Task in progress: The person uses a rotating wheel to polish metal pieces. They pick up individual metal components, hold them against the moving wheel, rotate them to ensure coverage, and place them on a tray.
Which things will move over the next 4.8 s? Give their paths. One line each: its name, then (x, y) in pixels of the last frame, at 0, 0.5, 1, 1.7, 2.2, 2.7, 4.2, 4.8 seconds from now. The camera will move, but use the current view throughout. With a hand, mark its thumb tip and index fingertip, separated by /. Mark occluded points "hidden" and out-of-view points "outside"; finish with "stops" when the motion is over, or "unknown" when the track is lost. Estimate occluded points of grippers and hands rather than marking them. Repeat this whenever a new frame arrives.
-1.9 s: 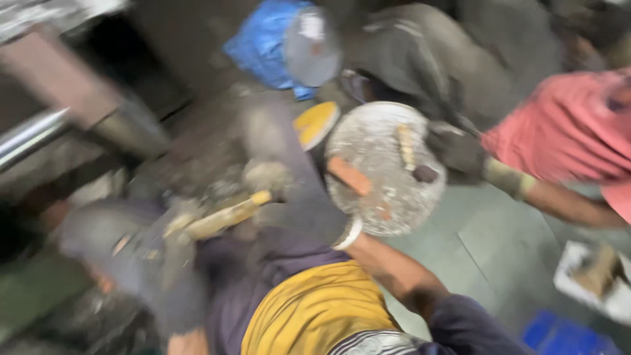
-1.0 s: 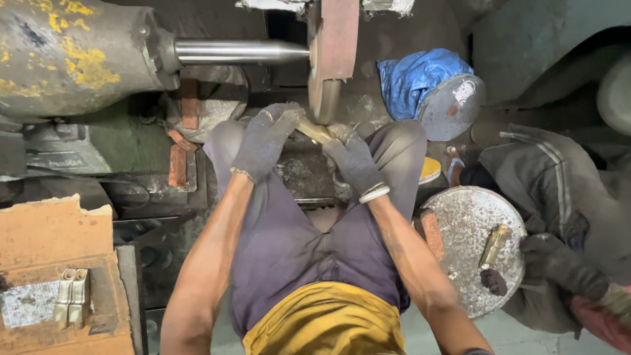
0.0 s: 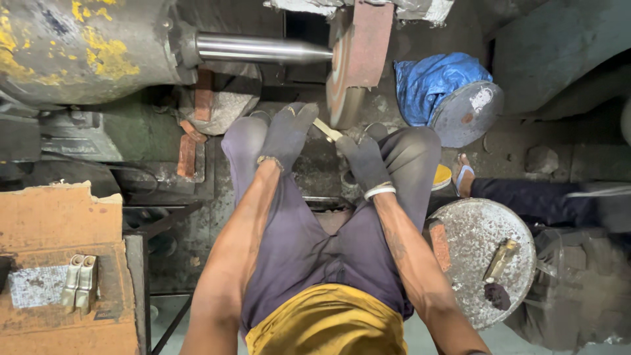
brass handle piece: (326, 129) (335, 145) (366, 206) (354, 148) (348, 131) (346, 130) (389, 227) (335, 148)
orange polishing compound bar: (440, 247) (440, 247) hidden hidden hidden hidden hidden (450, 230)
left hand: (313, 107)/(312, 112) (306, 150)/(317, 132) (351, 238)/(353, 213) (318, 153)/(329, 152) (320, 140)/(329, 142) (318, 138)/(326, 139) (351, 206)/(370, 193) (313, 134)/(319, 134)
right hand: (340, 139)/(338, 149) (347, 168)/(354, 153) (384, 225)/(386, 212) (368, 157)/(364, 146) (361, 128)/(360, 119) (358, 121)/(356, 114) (400, 244)/(404, 219) (436, 237)/(454, 226)

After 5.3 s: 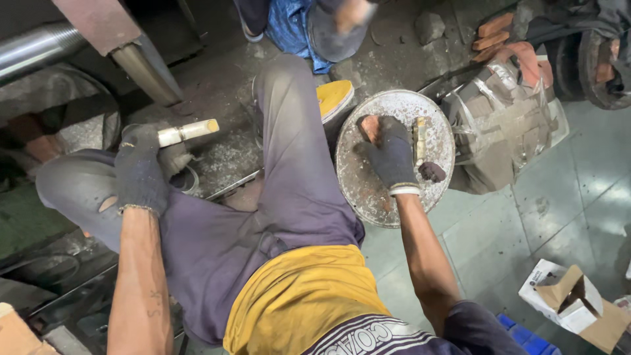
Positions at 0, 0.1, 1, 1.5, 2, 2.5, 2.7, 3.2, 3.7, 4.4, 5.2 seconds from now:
brass handle piece: (185, 132) (186, 133) (162, 127) (162, 127) (167, 136) (194, 166) (200, 168) (174, 142) (175, 126) (177, 123) (169, 124)
orange polishing compound bar: (371, 129) (371, 129) (223, 146) (214, 152) (318, 134) (367, 187) (374, 166) stops
left hand: (147, 131)/(158, 129) (150, 131)/(157, 128) (134, 126)/(143, 117) (137, 124)/(144, 114) (124, 140)/(139, 130) (137, 168)/(152, 151) (140, 173)/(157, 156) (136, 146)/(146, 135) (138, 128)/(152, 124) (141, 119)/(155, 122) (132, 116)/(153, 125)
right hand: (361, 145)/(376, 129) (360, 144)/(377, 123) (188, 137)/(183, 139) (176, 141)/(173, 141) (301, 135)/(288, 116) (334, 157)/(343, 133) (265, 177)/(256, 142) (209, 157)/(198, 145) (198, 124)/(197, 114) (199, 118)/(195, 119) (193, 118)/(195, 124)

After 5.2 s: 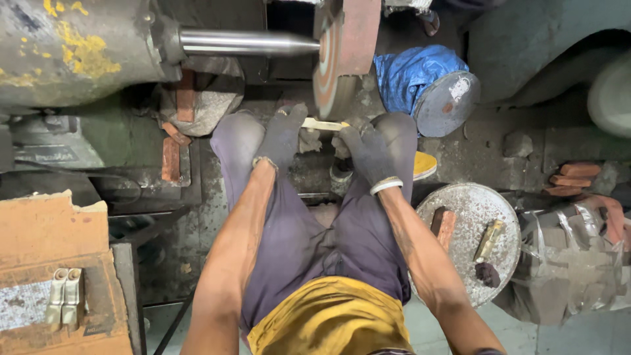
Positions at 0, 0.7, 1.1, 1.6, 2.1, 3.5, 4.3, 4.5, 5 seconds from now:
brass handle piece: (323, 125) (328, 168) (330, 131) (333, 125) (332, 125) (368, 227) (346, 139) (346, 134) (339, 130)
left hand: (303, 107)/(309, 120) (311, 180)/(316, 165) (311, 132)/(312, 120) (314, 120)/(313, 107) (314, 118)/(314, 111) (345, 211)/(356, 199) (312, 128)/(323, 134) (312, 123)/(325, 133) (308, 116)/(322, 130)
right hand: (346, 130)/(340, 133) (359, 173)/(359, 146) (344, 138)/(335, 137) (348, 129)/(335, 128) (348, 126)/(339, 137) (381, 262)/(371, 222) (360, 153)/(355, 156) (357, 144)/(353, 153) (351, 136)/(350, 141)

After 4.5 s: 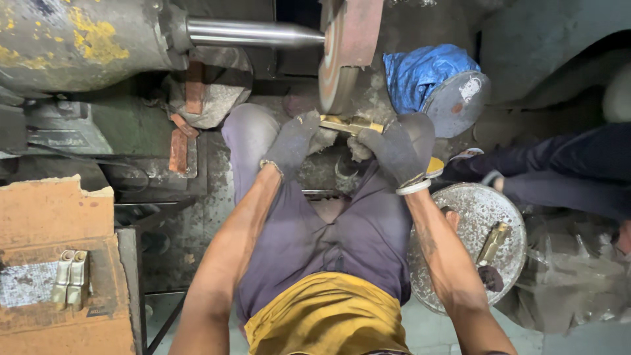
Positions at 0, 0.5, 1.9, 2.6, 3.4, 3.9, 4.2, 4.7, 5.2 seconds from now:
brass handle piece: (349, 125) (343, 122) (334, 124) (353, 134) (345, 117) (340, 116) (339, 114) (337, 116) (381, 183)
left hand: (315, 114)/(328, 125) (312, 109)/(326, 123) (309, 112)/(323, 136) (330, 144)/(335, 149) (327, 115)/(325, 114) (323, 112)/(327, 123) (324, 110)/(325, 123) (320, 111)/(323, 131) (345, 163)/(354, 158)
right hand: (360, 135)/(356, 143) (354, 127)/(353, 132) (352, 127)/(348, 138) (372, 140)/(361, 129) (364, 113)/(354, 116) (357, 109)/(351, 120) (356, 109)/(351, 121) (356, 109)/(348, 115) (396, 205)/(403, 180)

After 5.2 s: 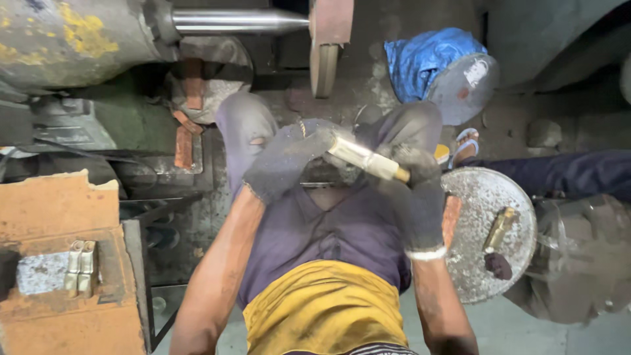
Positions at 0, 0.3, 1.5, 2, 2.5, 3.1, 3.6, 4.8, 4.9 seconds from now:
brass handle piece: (367, 160) (379, 185) (332, 101) (321, 102) (317, 100) (321, 100) (325, 100) (320, 98) (319, 100)
left hand: (327, 140)/(339, 136) (338, 166)/(354, 153) (302, 100)/(312, 106) (295, 95)/(306, 109) (289, 92)/(298, 107) (294, 90)/(306, 107) (299, 90)/(310, 104) (292, 95)/(299, 106) (296, 98)/(298, 102)
right hand: (384, 183)/(390, 157) (382, 216)/(406, 176) (344, 109)/(342, 120) (340, 98)/(332, 108) (339, 88)/(332, 96) (343, 87)/(336, 99) (346, 84)/(339, 91) (340, 88)/(334, 100) (338, 88)/(333, 100)

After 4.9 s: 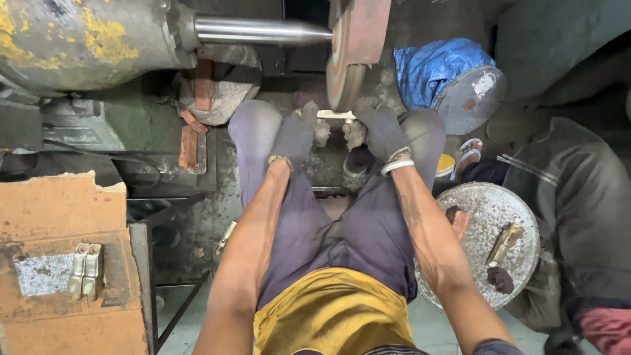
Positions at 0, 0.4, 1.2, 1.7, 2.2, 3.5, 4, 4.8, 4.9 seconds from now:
brass handle piece: (336, 115) (357, 173) (384, 221) (349, 164) (345, 137) (353, 171) (341, 187) (329, 123) (331, 122)
left hand: (312, 112)/(313, 115) (332, 146)/(343, 149) (376, 186)/(389, 179) (341, 141)/(353, 139) (337, 119)/(345, 122) (339, 202)/(334, 179) (335, 214)/(327, 187) (330, 147)/(332, 143) (333, 143)/(330, 137)
right hand: (357, 105)/(351, 117) (373, 207)/(367, 185) (379, 257)/(367, 208) (340, 187)/(333, 168) (340, 147)/(331, 137) (345, 208)/(339, 174) (351, 194)/(342, 183) (340, 125)/(327, 119) (341, 124)/(329, 119)

